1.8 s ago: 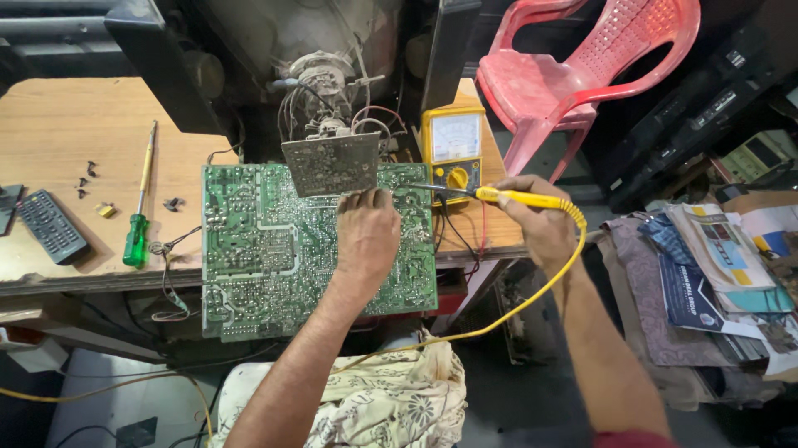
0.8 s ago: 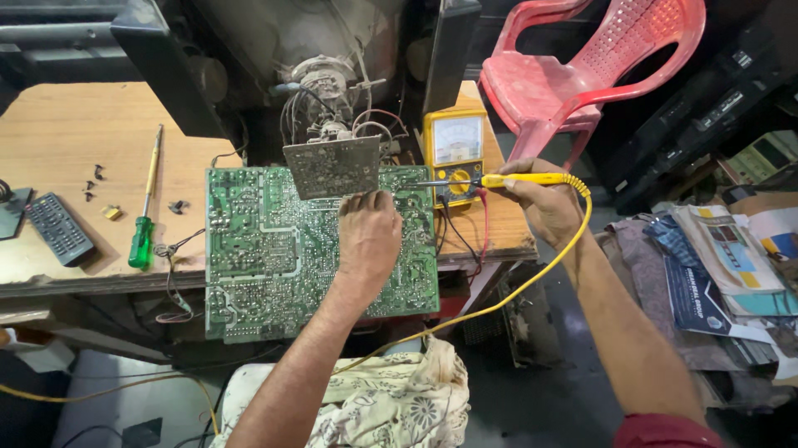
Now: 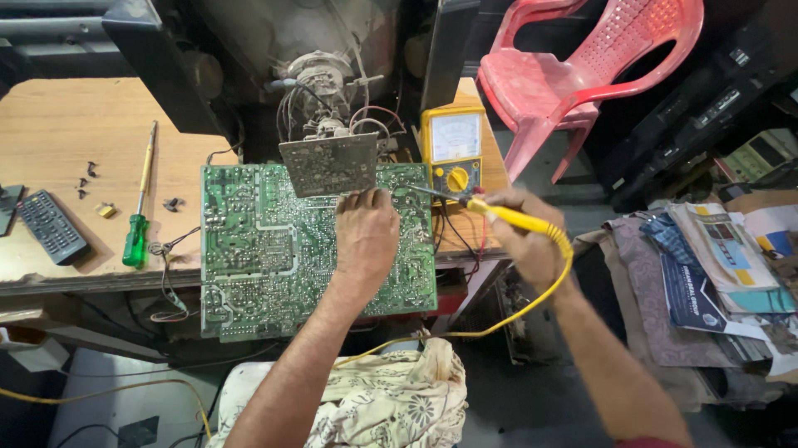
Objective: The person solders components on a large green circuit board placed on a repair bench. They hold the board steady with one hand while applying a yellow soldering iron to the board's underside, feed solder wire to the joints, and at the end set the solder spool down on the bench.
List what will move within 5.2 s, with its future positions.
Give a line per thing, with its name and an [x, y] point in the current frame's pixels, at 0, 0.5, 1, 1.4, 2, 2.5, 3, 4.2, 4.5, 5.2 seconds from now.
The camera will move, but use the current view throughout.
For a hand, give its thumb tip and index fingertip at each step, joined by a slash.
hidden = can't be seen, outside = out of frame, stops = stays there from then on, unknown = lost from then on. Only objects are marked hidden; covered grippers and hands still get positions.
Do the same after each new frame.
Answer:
yellow soldering iron: [484, 208] [475, 233] [463, 241] [459, 246] [454, 257] [449, 264] [458, 265] [453, 270] stops
thin solder wire: [394, 190] [394, 191] [391, 190] [392, 191] [382, 203] stops
left hand: [391, 210]/[385, 203] [391, 211]/[383, 203] [390, 211]/[383, 203] [389, 213]/[382, 206] [375, 224]/[369, 221] stops
right hand: [495, 215]/[492, 202] [482, 242]/[482, 230] [470, 251]/[471, 239] [463, 255]/[466, 243] [459, 263]/[459, 247] [455, 272]/[455, 255] [464, 272]/[466, 258] [460, 277]/[460, 262] stops

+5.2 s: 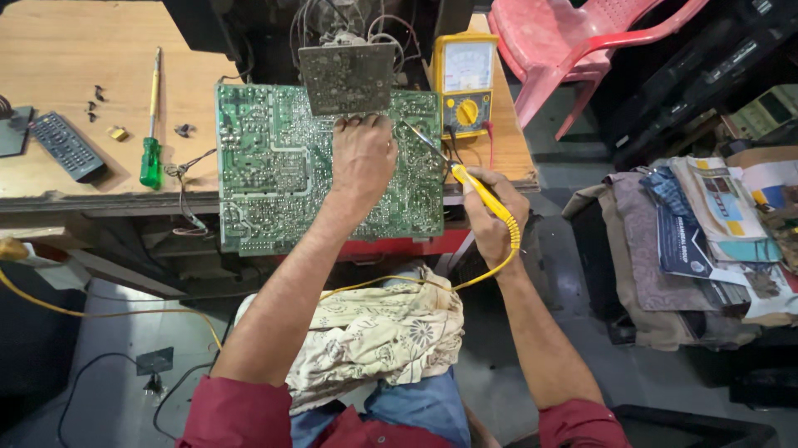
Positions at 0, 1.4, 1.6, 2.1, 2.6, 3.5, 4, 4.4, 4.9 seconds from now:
yellow soldering iron: [464, 177] [462, 178] [461, 178] [452, 180] [455, 180] [471, 179] [471, 183] [478, 180] [480, 181]
right hand: [470, 187]/[469, 172] [468, 188]/[468, 172] [468, 186]/[468, 171] [457, 192]/[457, 171] [459, 190]/[461, 172] [477, 189]/[479, 173] [477, 193]/[476, 178] [487, 188]/[482, 174] [488, 187]/[482, 174]

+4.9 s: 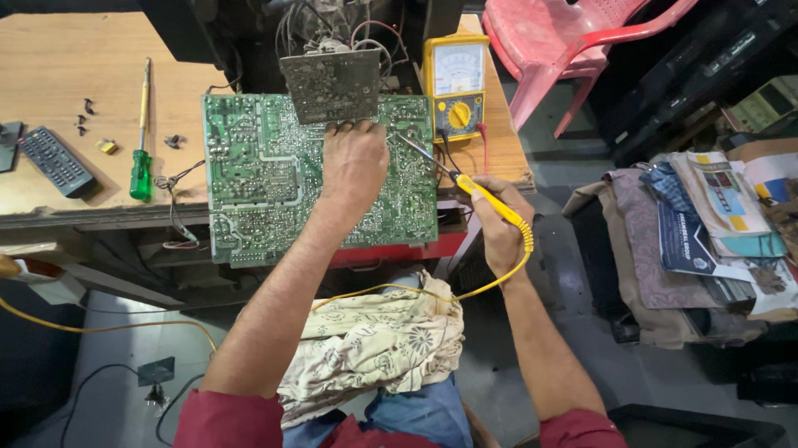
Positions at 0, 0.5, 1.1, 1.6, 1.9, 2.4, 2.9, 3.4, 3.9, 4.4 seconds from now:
right hand: [478, 194]/[473, 179] [475, 198]/[471, 184] [472, 202]/[470, 188] [467, 203]/[467, 186] [471, 204]/[471, 188] [472, 205]/[470, 191] [478, 201]/[472, 187] [469, 208]/[467, 192] stops

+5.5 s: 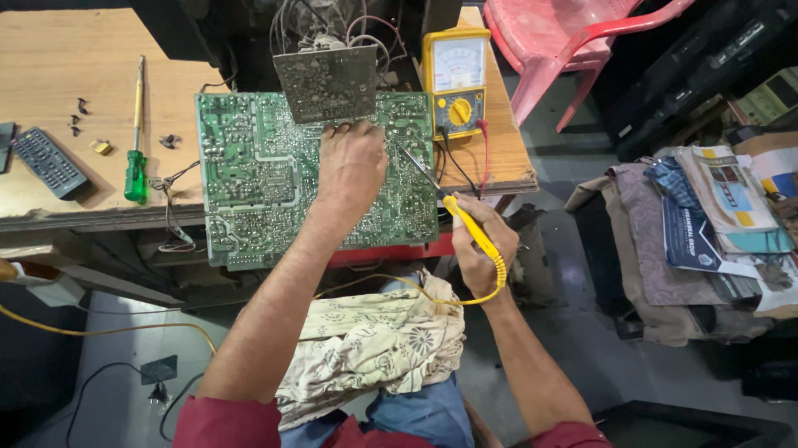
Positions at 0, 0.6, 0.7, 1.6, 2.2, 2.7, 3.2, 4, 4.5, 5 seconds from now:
yellow soldering iron: [455, 208] [458, 205] [459, 206] [464, 204] [462, 203] [463, 203] [464, 202] [477, 242] [474, 260] [503, 243]
thin solder wire: [389, 141] [393, 140] [392, 139] [392, 137] [392, 140] [392, 140] [393, 139] [432, 261] [443, 282] [440, 264]
left hand: [378, 152]/[377, 140] [383, 147]/[378, 144] [382, 147]/[378, 144] [382, 147]/[379, 142] [382, 149]/[379, 142] [382, 149]/[380, 140] [381, 151]/[379, 142] [444, 263]/[439, 257] [458, 287]/[455, 280] [448, 262]/[444, 258]
right hand: [460, 218]/[461, 202] [464, 215]/[464, 200] [464, 216]/[463, 202] [469, 215]/[469, 198] [470, 215]/[468, 198] [470, 213]/[466, 197] [472, 212]/[468, 196] [476, 260]/[472, 248] [469, 277]/[468, 273] [499, 259]/[498, 255]

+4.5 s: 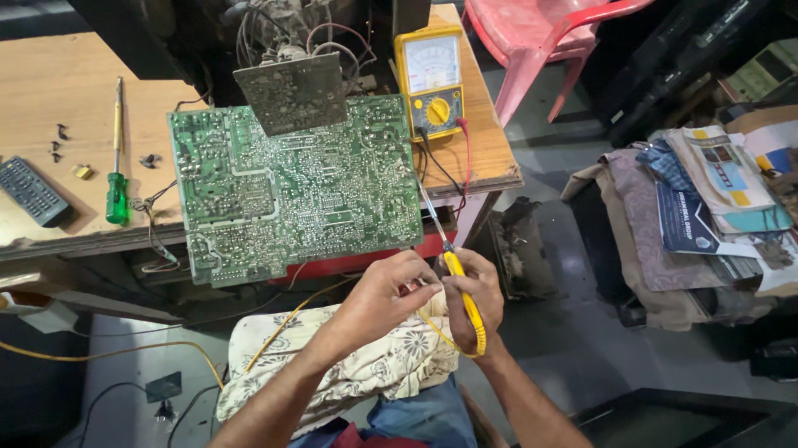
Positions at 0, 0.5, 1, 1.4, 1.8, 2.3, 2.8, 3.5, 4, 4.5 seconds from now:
yellow soldering iron: [453, 263] [480, 244] [489, 242] [483, 236] [483, 231] [500, 206] [498, 210] [497, 212] stops
thin solder wire: [421, 287] [418, 269] [384, 198] [401, 174] [403, 172] stops
left hand: [436, 292]/[434, 285] [426, 267]/[422, 263] [384, 199]/[382, 194] [391, 184]/[391, 178] [391, 181]/[391, 174] [393, 180]/[396, 171] [393, 182]/[394, 175] stops
right hand: [449, 280]/[447, 276] [477, 260]/[476, 256] [487, 253]/[493, 234] [486, 245]/[485, 229] [485, 238]/[484, 224] [506, 211]/[499, 197] [507, 214]/[498, 201] [506, 217]/[498, 204] [506, 217]/[498, 203] [500, 222]/[494, 208]

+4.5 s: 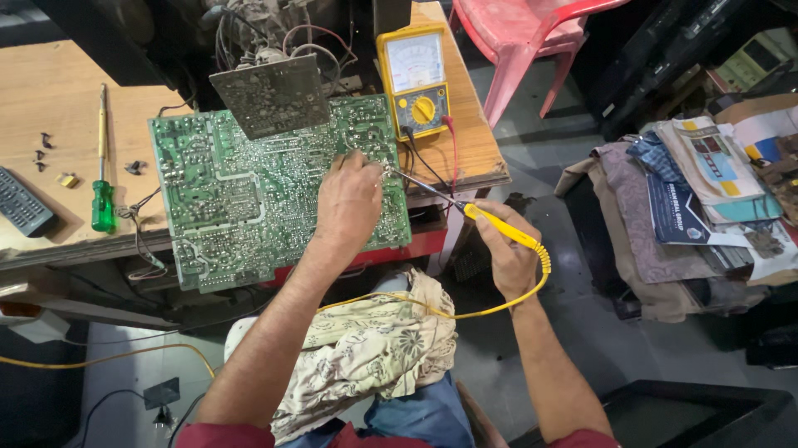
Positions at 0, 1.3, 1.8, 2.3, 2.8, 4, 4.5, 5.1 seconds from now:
yellow soldering iron: [476, 214] [474, 214] [474, 213] [474, 213] [467, 216] [453, 225] stops
right hand: [483, 219]/[477, 206] [481, 219]/[477, 206] [481, 218]/[475, 204] [480, 219]/[474, 203] [471, 221]/[466, 207] [459, 229]/[456, 216] [456, 235]/[455, 219] [455, 235]/[455, 219]

